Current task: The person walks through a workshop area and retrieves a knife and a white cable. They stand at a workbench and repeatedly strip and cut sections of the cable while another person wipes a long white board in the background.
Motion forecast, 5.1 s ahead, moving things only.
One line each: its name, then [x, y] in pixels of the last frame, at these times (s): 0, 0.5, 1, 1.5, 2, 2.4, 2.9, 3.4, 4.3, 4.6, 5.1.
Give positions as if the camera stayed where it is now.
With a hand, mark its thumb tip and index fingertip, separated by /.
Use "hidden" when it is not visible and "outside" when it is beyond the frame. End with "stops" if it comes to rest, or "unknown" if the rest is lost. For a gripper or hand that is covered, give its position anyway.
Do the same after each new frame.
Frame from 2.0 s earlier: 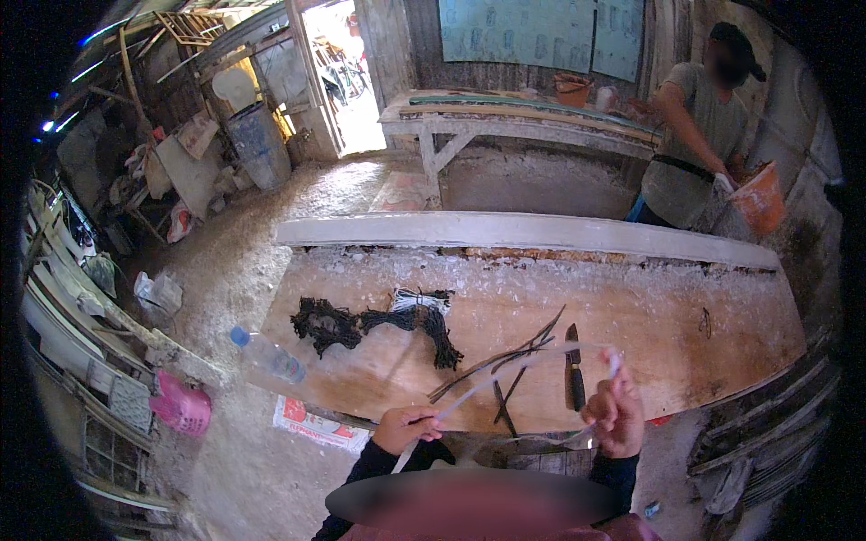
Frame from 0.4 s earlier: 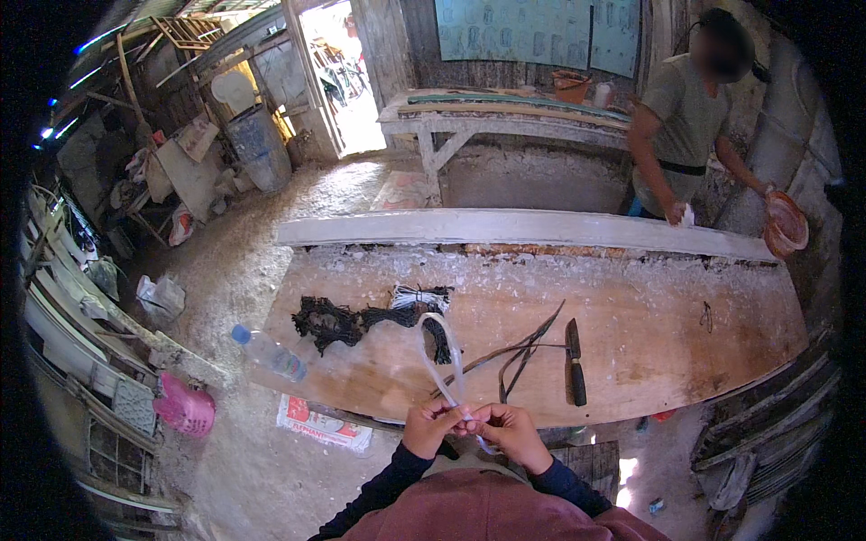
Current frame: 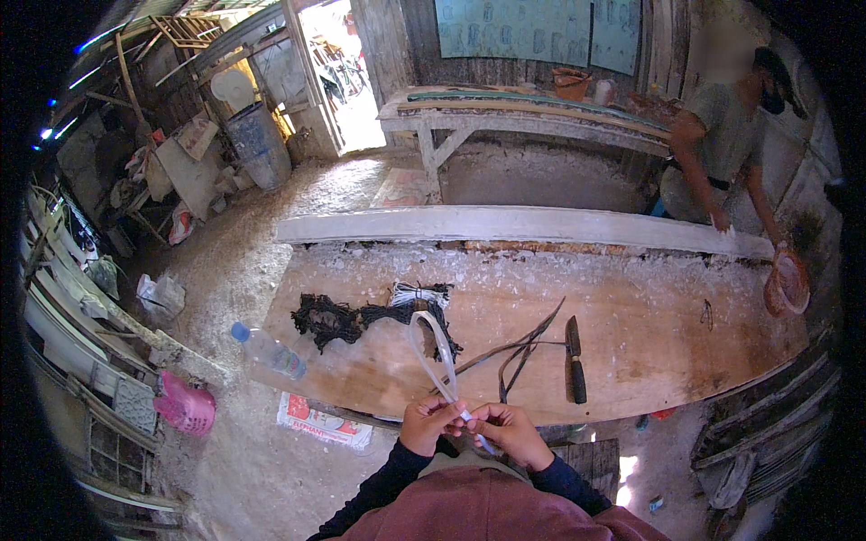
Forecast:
translucent white cable strip: [436, 354] [441, 379] [436, 387] [436, 384] [439, 388] [440, 392] [438, 388] [446, 373] [438, 375] [441, 379] [432, 374]
left hand: [458, 404]/[461, 406] [425, 377]/[429, 380] [387, 348]/[394, 353] [388, 344]/[389, 348] [397, 352]/[399, 360] [395, 349]/[396, 357] [391, 343]/[392, 349] [388, 324]/[392, 325] [372, 330]/[365, 322] [365, 340]/[360, 329] [358, 352]/[349, 333]
right hand: [474, 425]/[468, 425] [481, 427]/[477, 427] [487, 433]/[481, 430] [489, 429]/[484, 426] [493, 416]/[483, 398] [491, 415]/[471, 429] [487, 423]/[478, 432] [499, 414]/[492, 421] [501, 423]/[497, 423] [511, 423]/[508, 421] [518, 425]/[514, 425]

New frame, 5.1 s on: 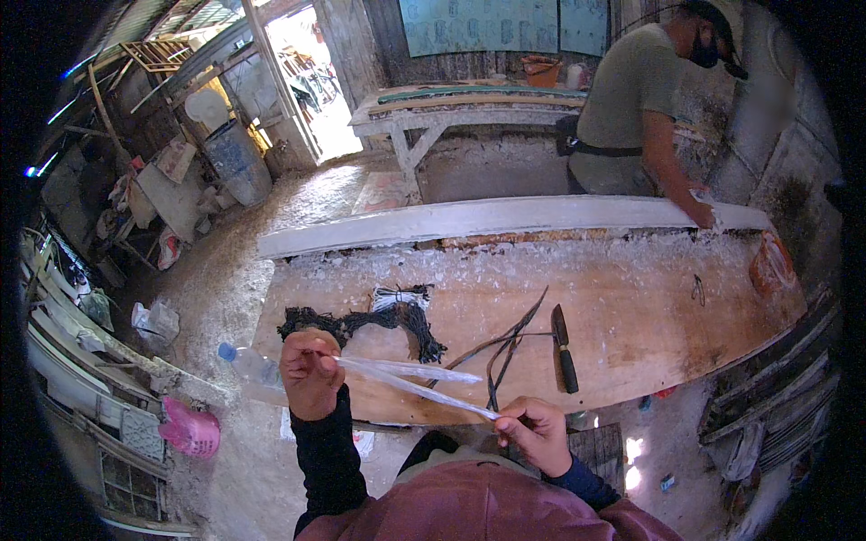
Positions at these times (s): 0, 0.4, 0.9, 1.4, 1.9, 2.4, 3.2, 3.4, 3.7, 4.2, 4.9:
translucent white cable strip: [406, 379] [398, 382] [441, 376] [447, 388] [449, 386] [459, 392] [463, 378] [495, 347] [521, 300] [515, 338] [493, 375]
left hand: [330, 363]/[321, 345] [338, 372]/[335, 368] [466, 435]/[472, 416] [474, 411]/[481, 403] [476, 411]/[477, 400] [481, 412]/[482, 406] [474, 384]/[474, 385] [478, 343]/[483, 348] [475, 314]/[480, 288] [496, 323]/[502, 310] [475, 342]/[477, 333]
right hand: [501, 423]/[497, 423] [515, 422]/[517, 416] [524, 429]/[527, 414] [520, 432]/[523, 422] [502, 427]/[499, 421] [515, 413]/[513, 416] [502, 427]/[502, 424] [519, 386]/[522, 381] [541, 328]/[542, 325] [520, 333]/[515, 329] [499, 388]/[497, 382]

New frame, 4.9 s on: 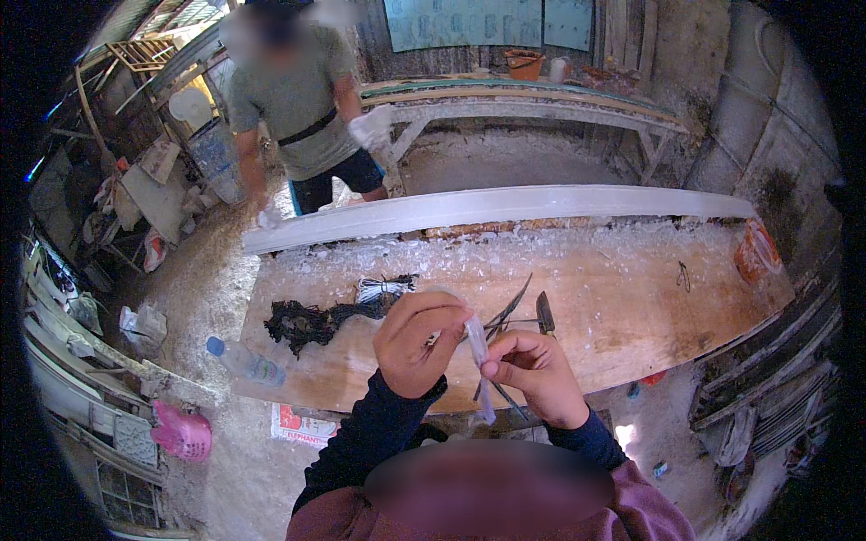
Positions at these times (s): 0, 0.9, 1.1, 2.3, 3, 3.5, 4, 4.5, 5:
translucent white cable strip: [480, 354] [491, 340] [490, 342] [433, 216] [422, 231] [423, 235] [425, 251] [431, 238] [516, 304]
left hand: [462, 322]/[463, 312] [486, 331]/[486, 304] [485, 325]/[487, 298] [323, 100]/[330, 104] [311, 124]/[318, 125] [311, 126]/[315, 128] [306, 130]/[315, 141] [310, 147]/[314, 156] [388, 267]/[388, 266]
right hand: [488, 368]/[485, 362] [490, 313]/[505, 316] [489, 306]/[504, 307] [516, 289]/[502, 310] [514, 308]/[491, 324] [521, 317]/[503, 329] [542, 324]/[516, 336] [585, 341]/[577, 345] [658, 307]/[651, 284]

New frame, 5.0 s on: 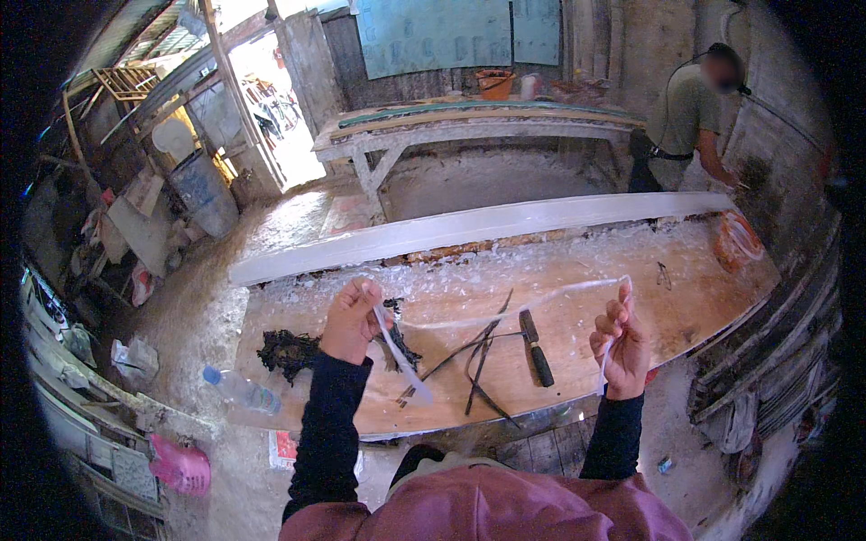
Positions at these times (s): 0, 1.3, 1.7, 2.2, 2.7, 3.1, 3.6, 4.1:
translucent white cable strip: [494, 316] [491, 322] [487, 361] [515, 346] [439, 367] [433, 361] [435, 342] [436, 347]
left hand: [372, 291]/[372, 290] [436, 366]/[440, 369] [468, 392]/[478, 381] [454, 378]/[459, 377] [385, 292]/[403, 296] [326, 262]/[336, 264] [315, 232]/[331, 233] [313, 233]/[328, 236]
right hand: [632, 306]/[623, 286] [559, 325]/[552, 319] [520, 343]/[511, 342] [547, 342]/[542, 348] [491, 391]/[490, 393] [490, 404]/[490, 408] [498, 385]/[496, 399] [501, 388]/[500, 404]

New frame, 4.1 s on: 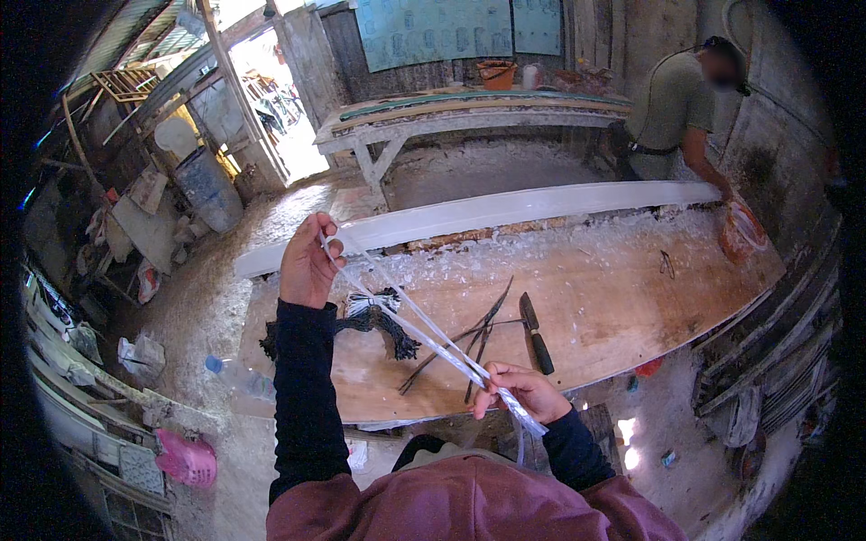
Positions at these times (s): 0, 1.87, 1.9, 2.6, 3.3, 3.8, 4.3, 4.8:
translucent white cable strip: [430, 331] [375, 299] [375, 299] [397, 244] [365, 312] [368, 308] [382, 307] [399, 329]
left hand: [309, 220]/[323, 222] [252, 197]/[255, 194] [253, 196]/[256, 192] [278, 192]/[282, 181] [236, 226]/[251, 215] [253, 230]/[259, 213] [272, 231]/[278, 214] [292, 237]/[293, 217]
right hand: [497, 374]/[497, 390] [491, 399]/[474, 393] [486, 398]/[469, 391] [431, 340]/[421, 351] [466, 382]/[460, 394] [479, 383]/[468, 389] [492, 384]/[482, 383] [487, 392]/[480, 375]

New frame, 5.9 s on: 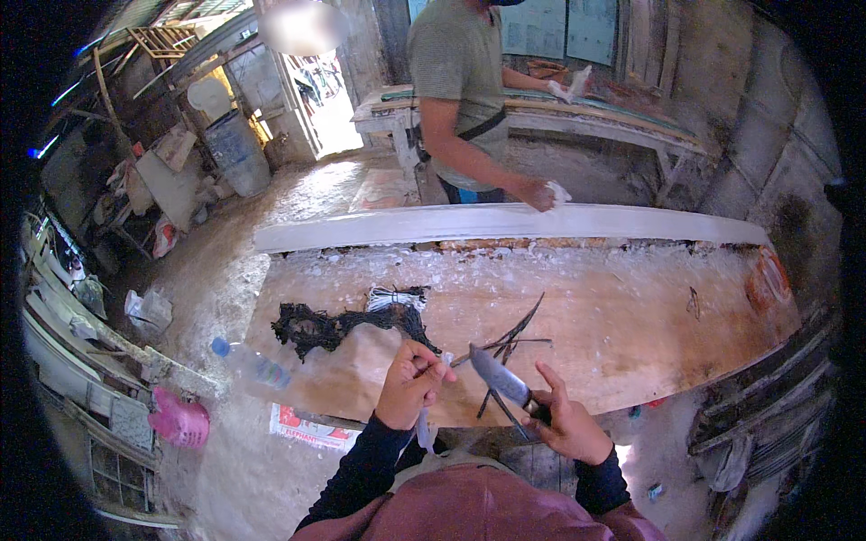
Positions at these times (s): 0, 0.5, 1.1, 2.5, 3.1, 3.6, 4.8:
translucent white cable strip: [428, 399] [432, 396] [441, 389] [477, 360] [446, 369] [415, 359] [482, 401]
black-handled knife: [511, 385] [503, 399] [503, 402] [572, 353] [579, 361] [579, 361] [571, 356]
left hand: [441, 365]/[431, 359] [449, 367]/[437, 357] [458, 383]/[441, 366] [475, 366]/[472, 374] [340, 296]/[355, 293] [284, 296]/[296, 295] [478, 378]/[487, 385]
right hand: [530, 420]/[543, 369] [524, 430]/[538, 392] [522, 429]/[539, 402] [567, 364]/[582, 357] [477, 410]/[464, 399] [524, 402]/[512, 415] [572, 378]/[584, 360]

